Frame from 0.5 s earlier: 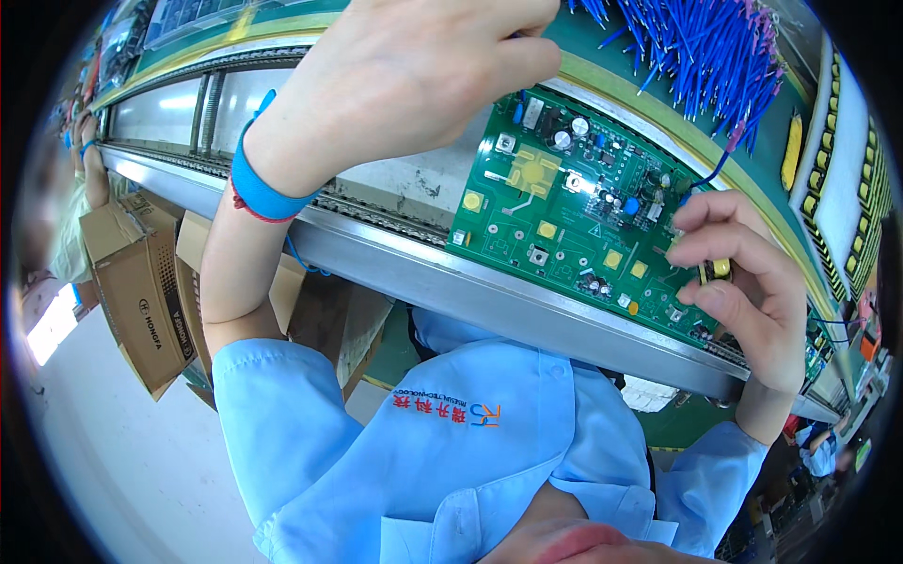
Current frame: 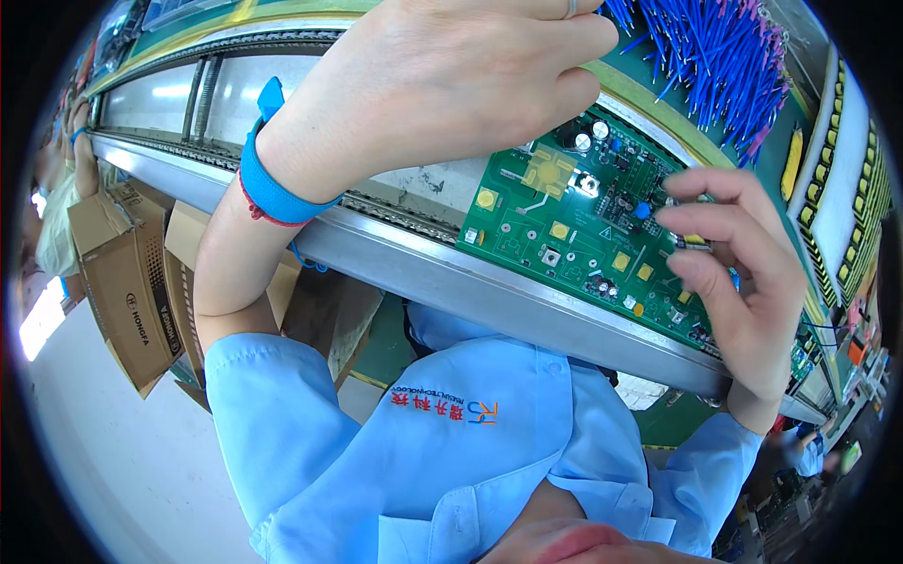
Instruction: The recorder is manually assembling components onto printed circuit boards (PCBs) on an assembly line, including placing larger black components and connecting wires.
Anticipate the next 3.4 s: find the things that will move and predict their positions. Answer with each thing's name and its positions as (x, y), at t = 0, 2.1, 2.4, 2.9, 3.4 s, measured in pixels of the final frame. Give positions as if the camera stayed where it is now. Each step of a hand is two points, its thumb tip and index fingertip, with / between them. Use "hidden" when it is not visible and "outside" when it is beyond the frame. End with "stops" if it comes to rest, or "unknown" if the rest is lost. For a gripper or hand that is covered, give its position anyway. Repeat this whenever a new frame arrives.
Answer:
small yellow and black transformer: (691, 241) (653, 180) stops
right hand: (685, 261)/(671, 224) (615, 139)/(607, 68) unknown

